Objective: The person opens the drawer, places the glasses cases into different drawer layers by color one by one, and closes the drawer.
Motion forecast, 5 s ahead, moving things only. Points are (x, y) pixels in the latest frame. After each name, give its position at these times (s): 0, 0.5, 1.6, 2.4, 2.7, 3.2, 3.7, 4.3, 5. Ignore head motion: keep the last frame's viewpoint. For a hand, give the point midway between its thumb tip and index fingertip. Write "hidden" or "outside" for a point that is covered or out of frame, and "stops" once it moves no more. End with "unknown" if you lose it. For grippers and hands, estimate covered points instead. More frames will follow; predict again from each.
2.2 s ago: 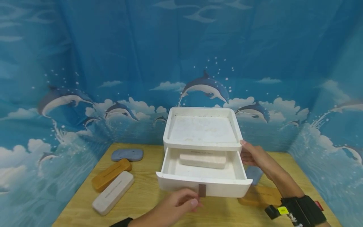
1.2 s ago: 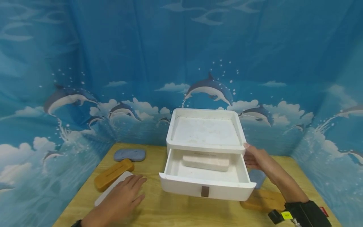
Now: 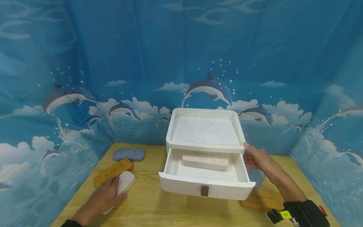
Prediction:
white glasses case: (118, 190) (119, 189) (125, 180) (140, 166) (150, 158) (171, 150) (190, 143) (205, 154) (209, 165)
left hand: (121, 185) (120, 185) (128, 174) (142, 160) (150, 156) (169, 148) (188, 143) (202, 154) (208, 164)

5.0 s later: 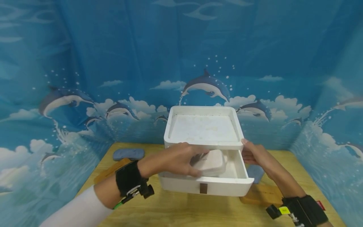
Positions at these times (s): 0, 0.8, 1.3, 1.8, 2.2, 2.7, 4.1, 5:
white glasses case: (205, 164) (203, 167) (201, 170) (199, 171) (193, 167) stops
left hand: (206, 162) (204, 165) (201, 172) (200, 171) (201, 170) (204, 170) (201, 204) (209, 195)

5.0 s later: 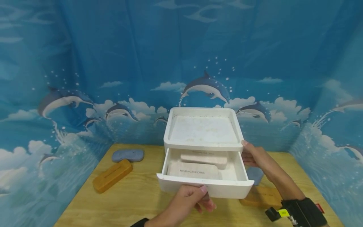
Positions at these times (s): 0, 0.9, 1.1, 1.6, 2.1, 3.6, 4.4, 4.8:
white drawer with brown tab: (205, 181) (205, 176) (204, 172) (204, 162) (204, 158) (202, 155) stops
left hand: (209, 197) (210, 189) (209, 185) (209, 172) (207, 165) (204, 165) (199, 176) (203, 177)

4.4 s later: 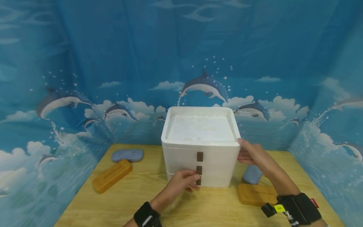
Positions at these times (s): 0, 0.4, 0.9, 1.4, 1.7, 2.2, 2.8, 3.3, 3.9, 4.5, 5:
white drawer with brown tab: (200, 170) (200, 170) (200, 171) (200, 172) (200, 173) (200, 175) (200, 178) (201, 181) (200, 184) (201, 188) (201, 190)
left hand: (198, 176) (202, 176) (202, 173) (202, 176) (202, 178) (202, 184) (202, 194) (202, 201) (201, 209) (202, 216) (199, 221)

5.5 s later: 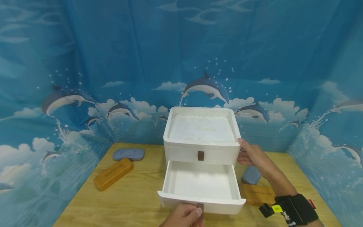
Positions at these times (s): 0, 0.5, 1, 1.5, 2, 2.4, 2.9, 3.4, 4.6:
orange glasses case: (114, 174) (114, 174) (114, 174) (114, 174) (115, 174) (116, 175) (116, 175) (118, 172) (123, 170)
left hand: (201, 217) (197, 223) (182, 206) (156, 169) (142, 151) (131, 151) (123, 162) (120, 167) (126, 168)

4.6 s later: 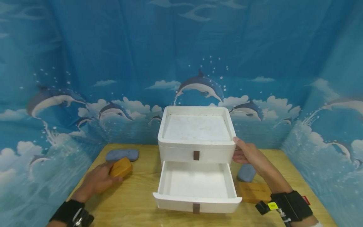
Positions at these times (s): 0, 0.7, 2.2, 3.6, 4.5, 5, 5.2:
orange glasses case: (116, 172) (128, 170) (186, 172) (203, 178) (204, 175) (212, 178) (212, 178)
left hand: (120, 170) (133, 172) (186, 175) (197, 184) (198, 182) (210, 181) (213, 171)

